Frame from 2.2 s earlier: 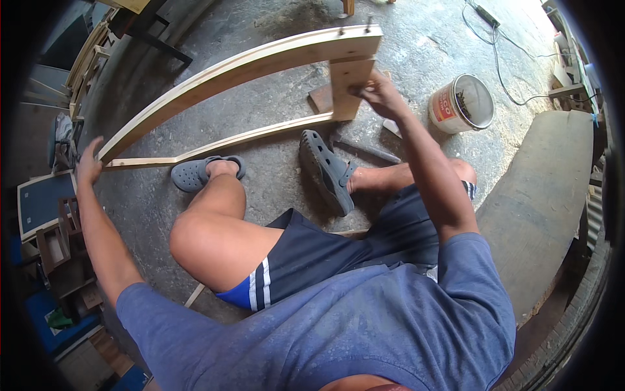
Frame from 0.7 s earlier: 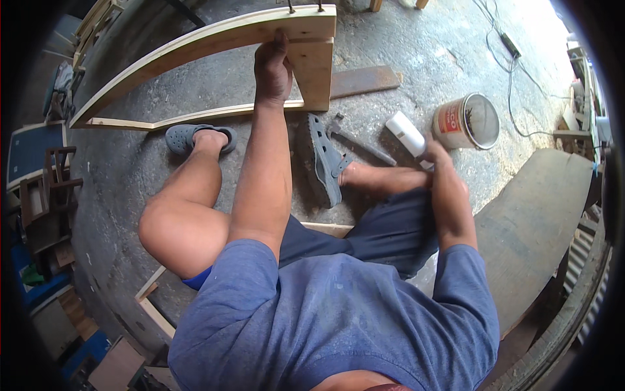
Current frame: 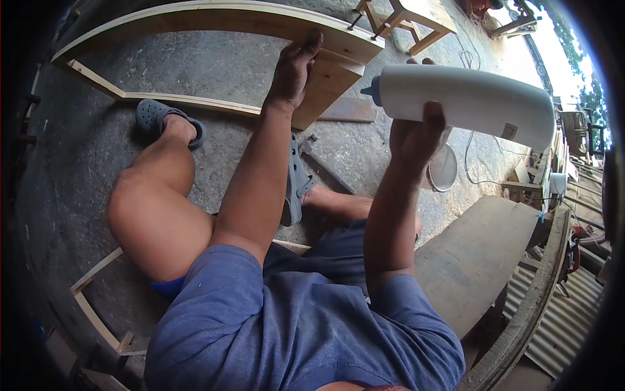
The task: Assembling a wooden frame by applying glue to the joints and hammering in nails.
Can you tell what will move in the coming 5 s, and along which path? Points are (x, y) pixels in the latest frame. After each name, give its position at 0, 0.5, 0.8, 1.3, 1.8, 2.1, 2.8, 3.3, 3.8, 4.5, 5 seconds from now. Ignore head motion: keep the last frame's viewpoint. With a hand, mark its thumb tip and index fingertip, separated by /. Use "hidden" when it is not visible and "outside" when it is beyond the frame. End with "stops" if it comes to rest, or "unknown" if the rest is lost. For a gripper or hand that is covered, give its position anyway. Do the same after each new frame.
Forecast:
long wooden frame: (234, 20) (298, 19) (304, 19) (307, 20) (307, 21) (306, 24) (261, 20) (239, 15) (245, 23) (203, 18) (200, 15)
white glue bottle: (464, 101) (401, 53) (405, 53) (406, 51) (422, 58) (430, 62) (372, 157) (377, 171) stops
left hand: (315, 35)/(328, 34) (328, 29)/(340, 35) (329, 28)/(339, 30) (329, 29)/(338, 30) (328, 30)/(336, 32) (325, 29)/(335, 30) (320, 32)/(331, 32) (338, 57)/(333, 40) (334, 58)/(328, 44) (326, 72)/(334, 46) (316, 61)/(324, 41)
right hand: (427, 107)/(443, 71) (385, 46)/(437, 49) (391, 45)/(442, 53) (397, 47)/(447, 58) (409, 53)/(462, 64) (415, 58)/(467, 68) (368, 155)/(392, 142) (365, 49)/(375, 27) (360, 63)/(372, 41) (342, 73)/(364, 44) (328, 79)/(343, 69)

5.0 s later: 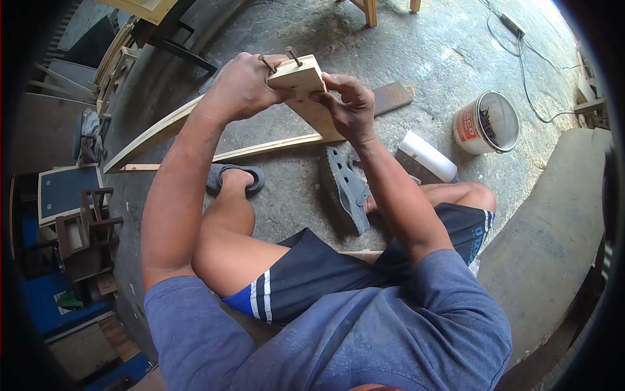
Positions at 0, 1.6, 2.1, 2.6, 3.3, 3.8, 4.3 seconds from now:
long wooden frame: (176, 121) (177, 122) (204, 126) (211, 117) (214, 121) stops
left hand: (286, 94)/(284, 71) (285, 100)/(288, 77) (278, 114)/(271, 123) (255, 115)/(277, 122) (259, 122)/(274, 127) (260, 122)/(268, 127) (262, 126)/(268, 129)
right hand: (313, 99)/(321, 81) (314, 102)/(322, 87) (315, 114)/(324, 98) (313, 116)/(321, 97) (315, 111)/(316, 93) (315, 116)/(328, 93) (317, 117)/(320, 101)

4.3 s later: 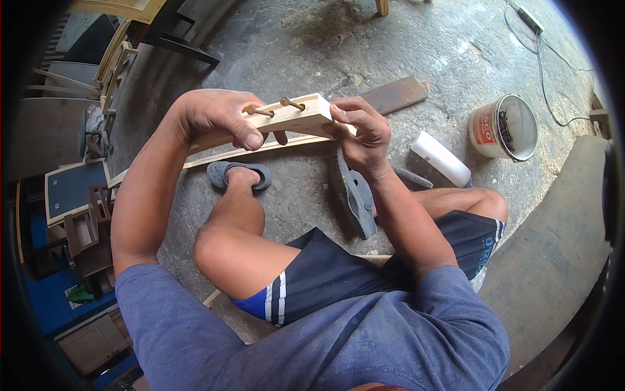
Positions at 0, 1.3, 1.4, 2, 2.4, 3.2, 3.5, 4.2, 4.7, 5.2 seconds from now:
long wooden frame: (209, 141) (210, 139) (211, 138) (209, 134) (210, 134) (216, 125) (214, 125) (214, 124) (213, 125) (200, 120)
claw hammer: (408, 175) (408, 175) (408, 175) (408, 175) (392, 160) outside (301, 48) (337, 91) (328, 92) (323, 91)
left hand: (259, 150)/(269, 142) (258, 145)/(280, 139) (252, 148)/(276, 136) (260, 137)/(276, 132) (261, 136)/(278, 134) (263, 122)/(279, 126) (260, 121)/(279, 125) (260, 129)/(280, 126) (280, 115)/(285, 83) (316, 149)/(296, 133)
right hand: (324, 126)/(327, 111) (322, 121)/(323, 98) (321, 120)/(321, 98) (355, 126)/(355, 109) (393, 166)/(389, 152) (413, 35)/outside (383, 61)/(354, 10) (334, 95)/(337, 91) (320, 105)/(328, 83) (321, 97)/(328, 79)

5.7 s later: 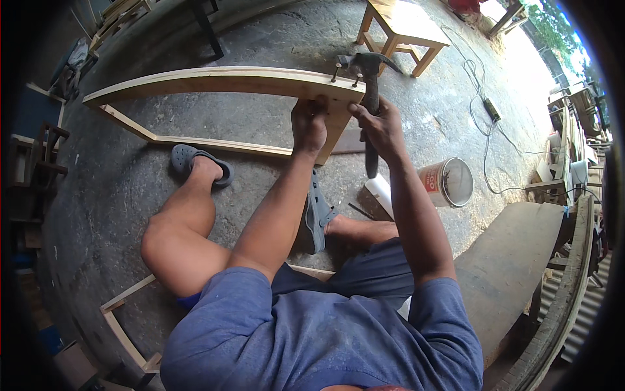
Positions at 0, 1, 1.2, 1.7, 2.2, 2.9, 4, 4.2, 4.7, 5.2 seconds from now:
claw hammer: (371, 102) (431, 54) (419, 69) (389, 93) (518, 90) (391, 113) (411, 129) (411, 128) (422, 117) (518, 164)
left hand: (322, 95)/(323, 87) (328, 99)/(325, 87) (327, 102)/(325, 92) (323, 108)/(323, 98) (325, 109)/(325, 99) (323, 109)/(324, 100) (354, 123)/(333, 101) (359, 123)/(332, 99) stops
right hand: (349, 106)/(356, 105) (442, 92)/(445, 51) (431, 100)/(433, 60) (415, 107)/(413, 98) (490, 84)/(485, 70) (398, 139)/(389, 105) (422, 165)/(426, 128) (425, 169)/(427, 133) (438, 149)/(432, 125) (515, 137)/(494, 139)

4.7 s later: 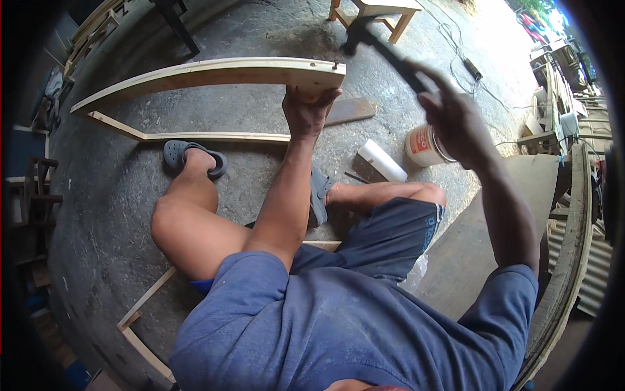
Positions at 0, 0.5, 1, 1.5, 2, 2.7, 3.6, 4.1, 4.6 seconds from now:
long wooden frame: (215, 72) (222, 73) (224, 72) (215, 69) (241, 70) (237, 73) (197, 82) (191, 79) (212, 63)
claw hammer: (400, 66) (501, 97) (406, 73) (394, 98) (384, 150) (389, 131) (359, 173) (345, 173) (454, 69)
thin metal nail punch: (356, 178) (356, 178) (356, 178) (356, 178) (356, 178) (356, 178) (356, 178) (375, 146) (409, 83)
left hand: (344, 92)/(312, 71) (345, 90)/(309, 69) (348, 94)/(307, 70) (276, 76)/(250, 79) (334, 83)/(336, 65) (260, 97)/(247, 76) (313, 88)/(327, 78) (345, 92)/(350, 68) (367, 40)/(365, 38)
right hand: (422, 96)/(413, 76) (492, 72)/(473, 78) (415, 99)/(410, 65) (392, 119)/(398, 97) (375, 161)/(376, 160) (389, 150)/(387, 136) (360, 175)/(361, 172) (351, 178)/(355, 174) (414, 85)/(415, 82)

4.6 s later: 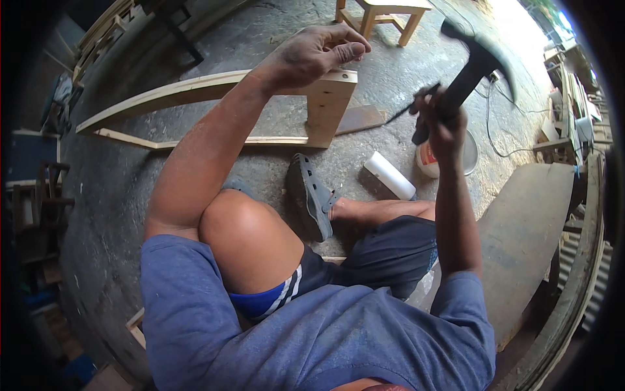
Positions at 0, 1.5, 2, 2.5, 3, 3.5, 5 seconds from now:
claw hammer: (464, 83) (596, 131) (446, 109) (485, 49) hidden (555, 74) (575, 78)
thin metal nail punch: (412, 104) (363, 23) (354, 20) (361, 26) (361, 30) (310, 11) (327, 28)
left hand: (363, 57)/(364, 51) (353, 54)/(360, 53) (358, 53)/(355, 45) (359, 58)/(357, 52) (352, 59)/(355, 55) (326, 41)/(327, 40) (328, 53)/(329, 49)
right hand: (420, 102)/(421, 98) (531, 47)/(526, 51) (494, 140)/(453, 86) (495, 62)/(489, 49) unknown

